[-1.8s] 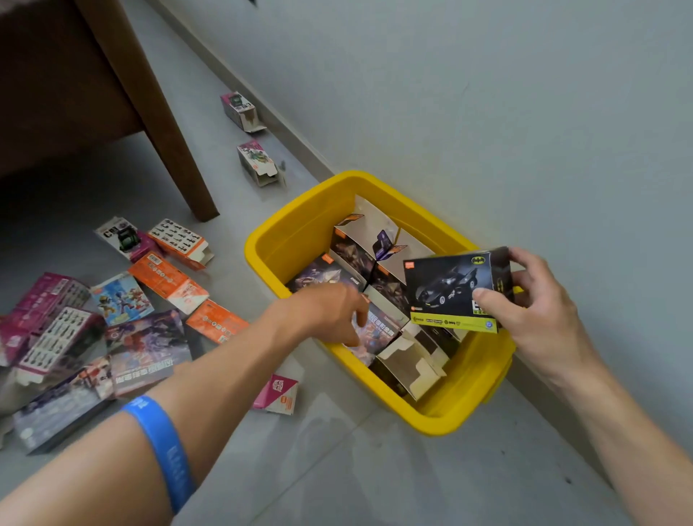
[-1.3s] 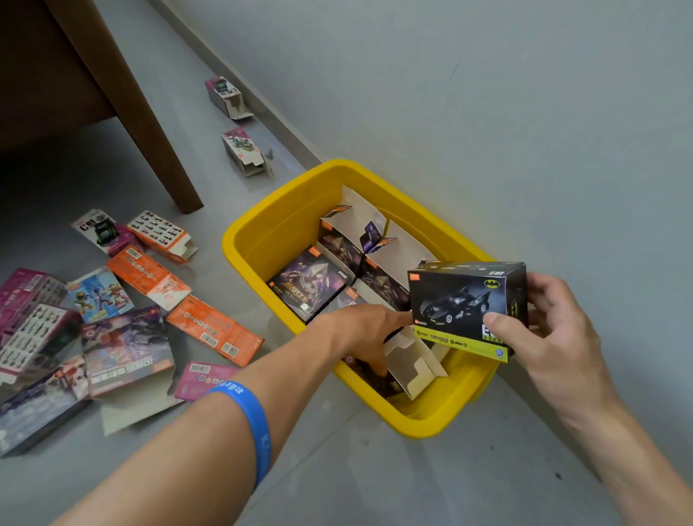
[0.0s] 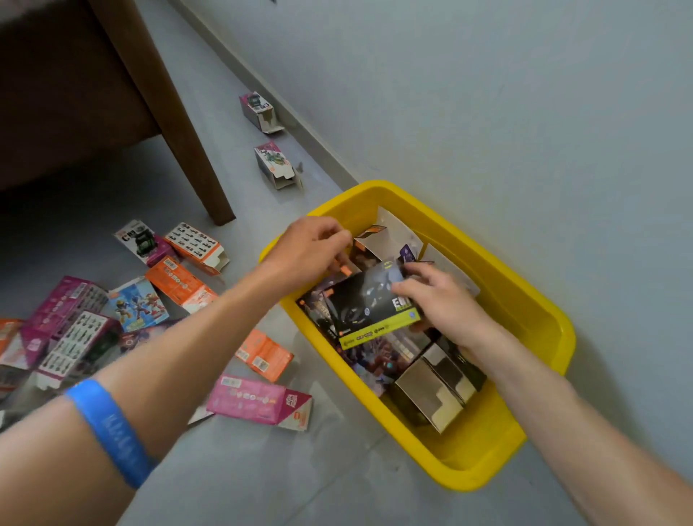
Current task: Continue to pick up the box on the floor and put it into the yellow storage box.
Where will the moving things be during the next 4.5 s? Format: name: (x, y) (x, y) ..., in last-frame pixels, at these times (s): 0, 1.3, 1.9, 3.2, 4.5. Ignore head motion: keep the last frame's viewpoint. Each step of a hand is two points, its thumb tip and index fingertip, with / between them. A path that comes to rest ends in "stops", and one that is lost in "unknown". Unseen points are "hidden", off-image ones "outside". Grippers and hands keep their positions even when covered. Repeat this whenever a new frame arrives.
black Batman car box: (371, 305) hidden (321, 296) stops
pink and white toy box: (260, 402) (352, 281) (347, 329) (333, 340) (333, 340)
orange and white toy box: (263, 354) (263, 354) (263, 354) (364, 314) hidden
left hand: (355, 232)/(355, 250) (326, 301)/(336, 273) (330, 388)/(315, 356) (349, 251)/(367, 252) (196, 312)/(203, 294)
right hand: (386, 283)/(388, 273) (393, 257)/(399, 244) (359, 293)/(369, 300) (349, 265)/(375, 242) (282, 339)/(293, 344)

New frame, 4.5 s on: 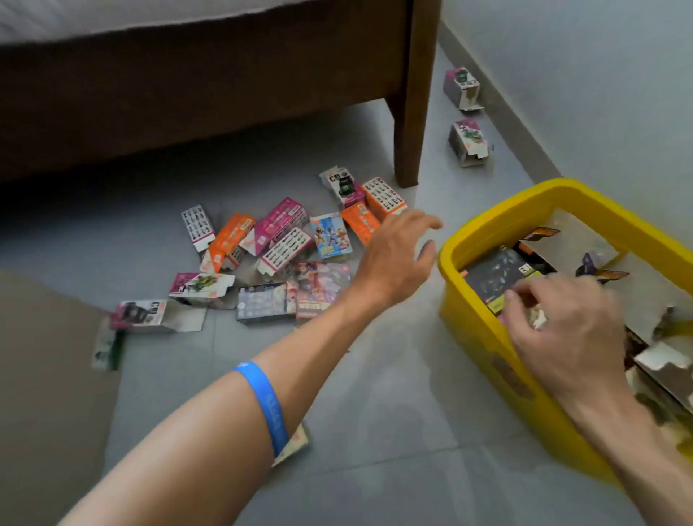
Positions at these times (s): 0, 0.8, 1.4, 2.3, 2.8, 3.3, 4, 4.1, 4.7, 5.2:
pale yellow toy box: (292, 445) (263, 402) (370, 294) (598, 317) (528, 321) (517, 300) stops
dark blue toy box: (266, 300) (271, 302) (261, 272) (529, 268) (512, 263) (465, 265) stops
shiny purple robot box: (322, 289) (322, 289) (322, 289) (322, 289) (322, 289) (322, 289) (322, 289) (327, 295) (306, 304) (434, 166)
left hand: (417, 250)/(424, 237) (246, 329)/(254, 290) (255, 283)/(281, 265) (539, 251)/(528, 223) (521, 294)/(509, 298) (509, 340)/(473, 312) (280, 298)/(282, 276) (291, 305)/(297, 273) (295, 290)/(292, 277) (420, 203)/(403, 182)
right hand: (503, 296)/(508, 306) (283, 421)/(273, 385) (405, 237)/(391, 267) (625, 286)/(610, 287) (552, 310)/(567, 294) (581, 300)/(579, 307) (344, 336)/(335, 313) (343, 336)/(345, 301) (328, 297)/(319, 270) (474, 179)/(504, 141)

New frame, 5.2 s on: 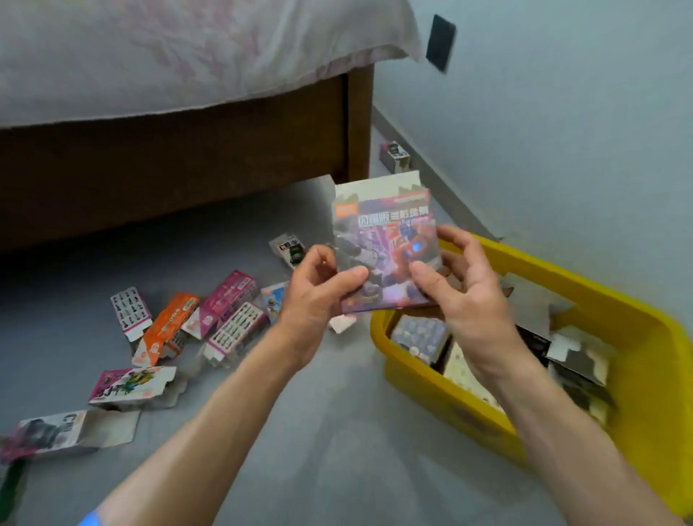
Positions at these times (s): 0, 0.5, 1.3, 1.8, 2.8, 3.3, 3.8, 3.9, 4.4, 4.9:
shiny purple robot box: (386, 249) (574, 380) (528, 390) (521, 400) hidden hidden hidden (515, 410) stops
pink box with green car: (133, 386) (133, 386) (133, 386) (133, 386) (144, 386) (171, 404) (182, 349) (220, 310) (477, 330) (426, 347)
pink box with green car: (235, 331) (235, 331) (235, 331) (235, 331) (235, 331) (243, 318) (212, 314) (274, 295) (637, 362) (600, 385)
left hand: (377, 284)/(357, 263) (548, 321)/(548, 304) (501, 388)/(487, 347) (471, 353)/(446, 360) (143, 409)/(157, 367) (170, 394)/(162, 350) (181, 329)/(171, 309) (215, 291)/(205, 268) (489, 300)/(490, 260) (452, 312)/(463, 295)
right hand: (425, 262)/(445, 225) (591, 322)/(622, 338) (518, 412)/(519, 345) (502, 378)/(521, 316) (243, 363)/(211, 335) (249, 344)/(216, 329) (215, 292)/(238, 290) (278, 266)/(295, 276) (654, 322)/(655, 311) (602, 329)/(591, 335)

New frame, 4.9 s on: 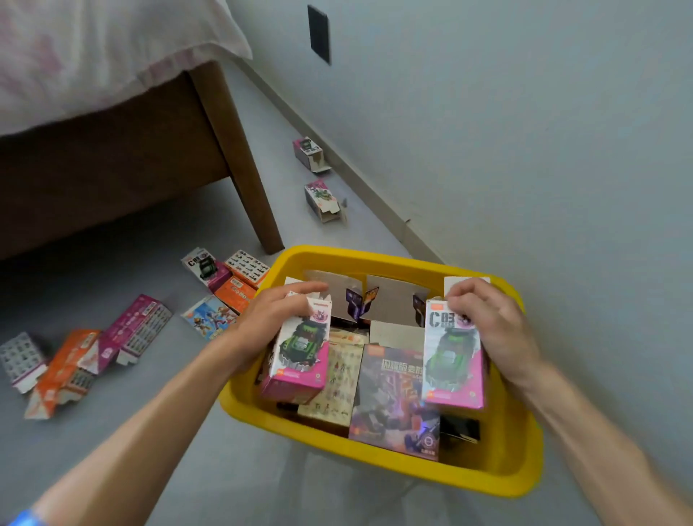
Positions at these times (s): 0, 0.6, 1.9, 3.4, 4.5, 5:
pink box with green car: (300, 347) (328, 290) (328, 290) (310, 287) stops
pink box with green car: (454, 355) (390, 288) (403, 299) hidden (380, 288) (380, 288)
pink box with green car: hidden hidden hidden (50, 444) (372, 338) (491, 282)
left hand: (315, 308)/(329, 289) (317, 262)/(300, 257) (313, 301)/(321, 259) (4, 452)/outside (392, 367)/(377, 322) (444, 336)/(433, 288)
right hand: (450, 302)/(445, 308) (419, 267)/(428, 295) (409, 322)/(423, 296) (109, 504)/(75, 439) (377, 295)/(402, 301) (503, 270)/(537, 266)

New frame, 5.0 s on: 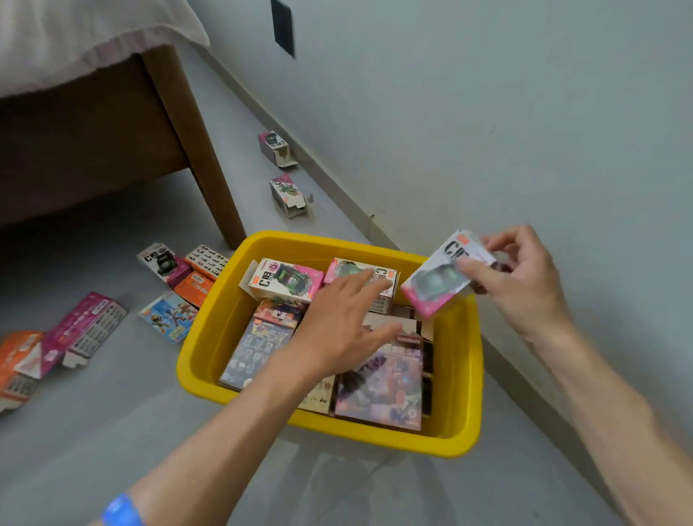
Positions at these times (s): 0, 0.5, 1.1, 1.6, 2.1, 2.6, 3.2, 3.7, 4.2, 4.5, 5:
pink box with green car: (447, 273) (429, 287) (403, 310) (400, 283) (396, 292) (412, 294) stops
pink box with green car: (78, 331) (78, 331) (78, 331) (78, 331) (78, 331) (78, 331) (91, 318) (70, 293) (295, 278) (327, 325) (413, 346)
left hand: (402, 324)/(393, 279) (388, 334)/(379, 284) (386, 335)/(377, 283) (376, 330)/(360, 277) (372, 326)/(358, 275) (252, 306)/(246, 274) (77, 348)/(61, 319) (22, 265)/(54, 274) (278, 288)/(272, 228) (321, 328)/(325, 267) (404, 318)/(402, 296)
right hand: (455, 259)/(485, 255) (442, 276)/(472, 292) (425, 314)/(406, 280) (429, 292)/(419, 261) (425, 304)/(418, 271) (320, 314)/(323, 264) (101, 389)/(111, 366) (56, 323)/(26, 259) (261, 255)/(321, 210) (314, 288)/(320, 285) (398, 295)/(423, 308)

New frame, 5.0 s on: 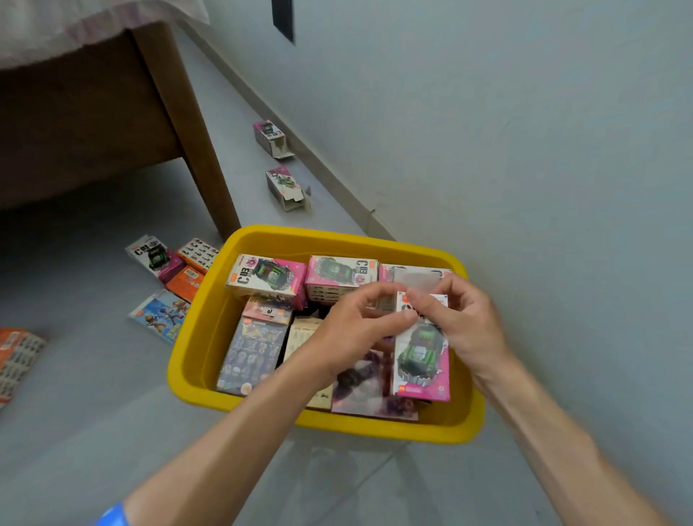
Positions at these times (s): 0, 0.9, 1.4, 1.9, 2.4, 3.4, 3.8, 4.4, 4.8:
pink box with green car: (421, 347) (416, 377) (414, 379) (423, 357) (420, 388) hidden hidden (435, 365) (435, 365)
orange box with truck: (17, 360) (17, 360) (17, 360) (17, 360) (17, 360) (9, 358) (51, 360) (147, 268) (260, 326)
light blue hero box: (161, 314) (161, 314) (161, 314) (161, 314) (161, 314) (152, 312) (161, 328) (197, 241) (301, 333)
left hand: (414, 318)/(411, 295) (386, 396)/(393, 351) (395, 390)/(395, 330) (386, 420)/(393, 335) (387, 411)/(393, 337) (21, 402)/(5, 359) (42, 383)/(16, 365) (133, 275)/(86, 227) (265, 316)/(251, 274)
right hand: (409, 295)/(433, 307) (404, 358)/(400, 328) (418, 418)/(394, 340) (437, 412)/(406, 327) (410, 395)/(386, 347) (140, 359)/(155, 318) (156, 359)/(172, 328) (129, 278)/(212, 230) (283, 337)/(315, 295)

